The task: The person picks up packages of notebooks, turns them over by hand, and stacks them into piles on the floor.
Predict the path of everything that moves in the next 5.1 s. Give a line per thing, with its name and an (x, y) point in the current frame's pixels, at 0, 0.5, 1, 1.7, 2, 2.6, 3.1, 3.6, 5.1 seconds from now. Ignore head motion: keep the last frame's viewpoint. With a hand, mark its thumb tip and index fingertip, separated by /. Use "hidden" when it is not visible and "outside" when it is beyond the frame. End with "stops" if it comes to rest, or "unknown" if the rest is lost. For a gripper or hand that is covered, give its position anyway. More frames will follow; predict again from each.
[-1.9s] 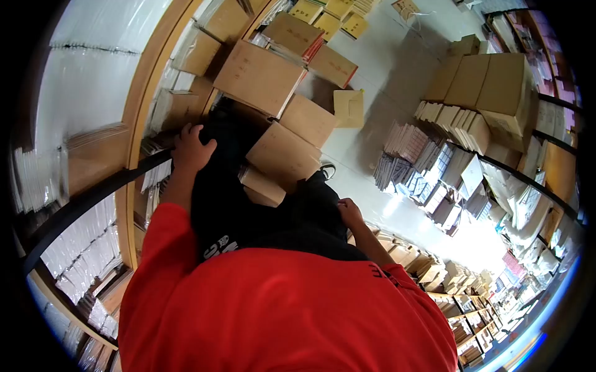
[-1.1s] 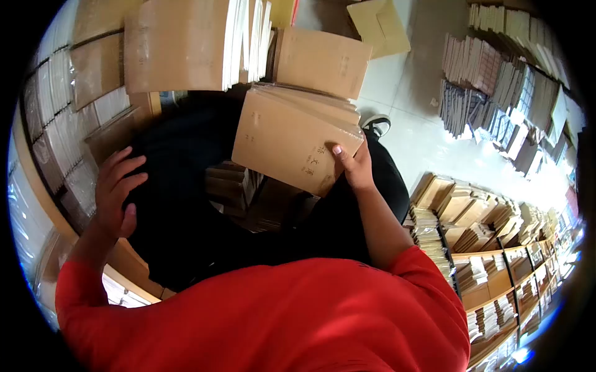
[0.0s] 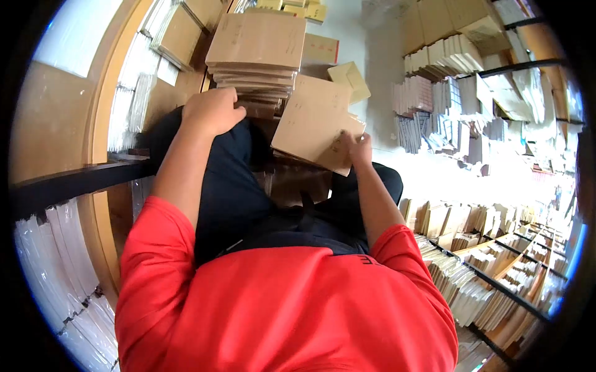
wrapped pack of brown notebooks: (258, 40) (258, 40) (258, 40) (258, 40) (261, 39) (259, 41) (260, 44) (271, 34) (321, 132)
left hand: (240, 111)/(231, 101) (240, 119)/(232, 106) (240, 119)/(231, 108) (239, 70)/(231, 70) (226, 47)/(212, 51) (234, 43)/(219, 47) (230, 33)/(226, 41) (239, 14)/(237, 25) (300, 122)/(286, 121)
right hand: (345, 134)/(363, 134) (331, 166)/(354, 154) (337, 164)/(360, 147) (339, 158)/(353, 148) (342, 152)/(355, 147) (285, 34)/(294, 42) (289, 33)/(290, 43) (309, 30)/(305, 34) (348, 141)/(352, 138)

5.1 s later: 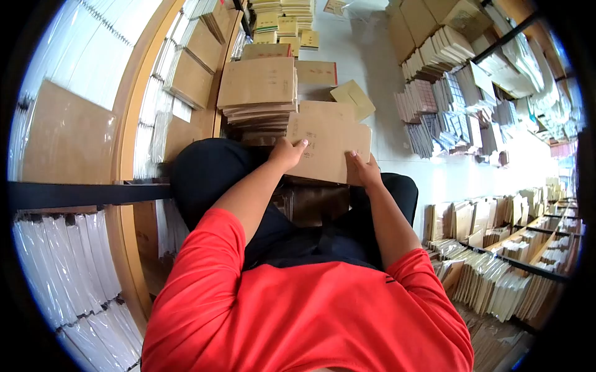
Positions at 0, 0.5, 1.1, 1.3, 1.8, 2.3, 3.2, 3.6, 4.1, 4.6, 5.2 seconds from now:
wrapped pack of brown notebooks: (257, 82) (257, 82) (256, 82) (258, 81) (258, 84) (285, 62) (333, 150) (330, 149) (327, 152) (317, 150) (317, 150)
left hand: (305, 141)/(294, 144) (305, 140)/(284, 133) (225, 88)/(213, 92) (235, 78)/(224, 87) (237, 77)/(235, 89) (260, 56)/(257, 66) (308, 147)/(283, 134) (302, 131)/(301, 137) (300, 116)/(299, 123) (245, 89)/(240, 93) (243, 82)/(244, 96)
right hand: (353, 151)/(357, 149) (353, 152)/(356, 150) (279, 78)/(291, 69) (279, 71)/(290, 71) (286, 72)/(287, 76) (325, 60)/(325, 61) (362, 155)/(372, 140) (360, 155)/(368, 141) (366, 146)/(368, 138) (288, 80)/(300, 81) (281, 79)/(284, 88)

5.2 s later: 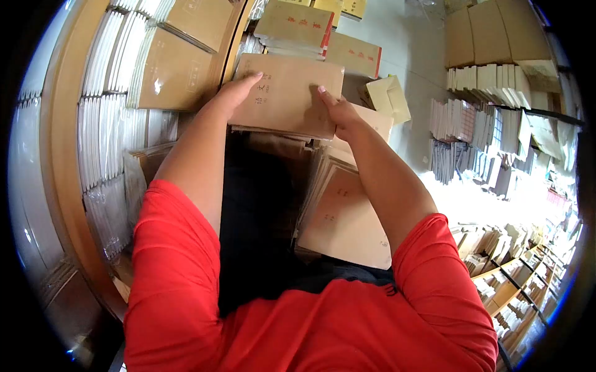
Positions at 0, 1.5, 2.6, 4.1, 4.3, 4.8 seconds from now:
wrapped pack of brown notebooks: (285, 95) (371, 232) (376, 224) (371, 223) stops
left hand: (260, 74)/(258, 86) (349, 246)/(345, 227) (349, 230)/(345, 217) unknown
right hand: (320, 87)/(319, 93) (408, 258)/(404, 235) outside unknown

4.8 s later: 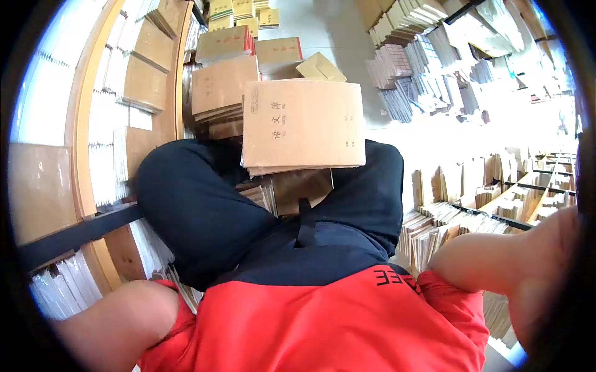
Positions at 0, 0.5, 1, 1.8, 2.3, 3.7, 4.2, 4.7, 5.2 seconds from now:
wrapped pack of brown notebooks: (222, 86) (222, 86) (222, 86) (217, 78) (228, 86) (294, 123) (299, 122) (298, 119) (295, 116)

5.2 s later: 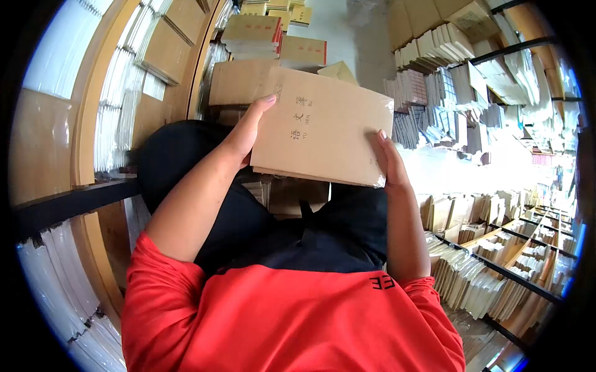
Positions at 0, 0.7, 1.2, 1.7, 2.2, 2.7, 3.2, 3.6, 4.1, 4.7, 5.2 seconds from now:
wrapped pack of brown notebooks: (322, 126) (308, 134) (303, 146) (313, 145) (326, 137) (309, 128) (308, 121) (310, 120) (326, 129) stops
left hand: (272, 96)/(293, 106) (270, 96)/(293, 102) (247, 134)/(267, 135) (262, 115)/(279, 116) (254, 111)/(278, 116) (256, 126)/(262, 132) (259, 124)/(259, 132) (266, 124)/(262, 131) (255, 100)/(244, 102) (234, 87)/(217, 85) (228, 70)/(216, 83)
right hand: (382, 133)/(368, 129) (387, 135)/(369, 127) (388, 136)/(372, 127) (389, 137)/(374, 129) (370, 142)/(355, 137) (346, 151)/(335, 157) (351, 141)/(332, 146) (349, 134)/(332, 140) (422, 55)/(403, 47) (270, 61)/(284, 73) (266, 66)/(265, 81)

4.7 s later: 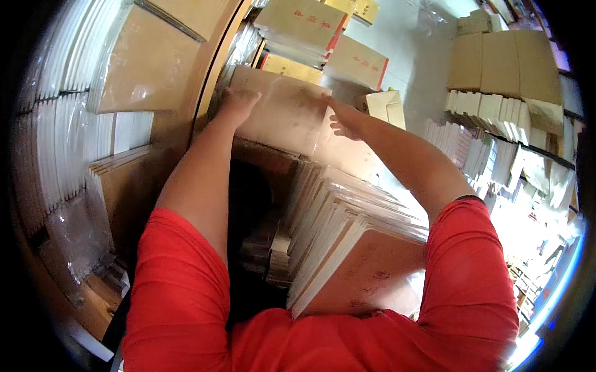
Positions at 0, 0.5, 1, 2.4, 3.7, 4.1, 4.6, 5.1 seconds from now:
wrapped pack of brown notebooks: (277, 112) (272, 111) (386, 101) (381, 332) (377, 334) (379, 340) (378, 330) (377, 326)
left hand: (259, 102)/(236, 88) (255, 90)/(234, 95) (342, 66)/(324, 68) (325, 350)/(343, 296) (330, 362)/(344, 310) (331, 370)/(352, 321) (330, 366)/(342, 312) (329, 358)/(334, 293)
right hand: (321, 95)/(331, 104) (312, 94)/(303, 106) (439, 102)/(419, 108) (427, 320)/(431, 290) (438, 311)/(428, 285) (439, 316)/(429, 287) (442, 307)/(433, 278) (442, 307)/(434, 276)

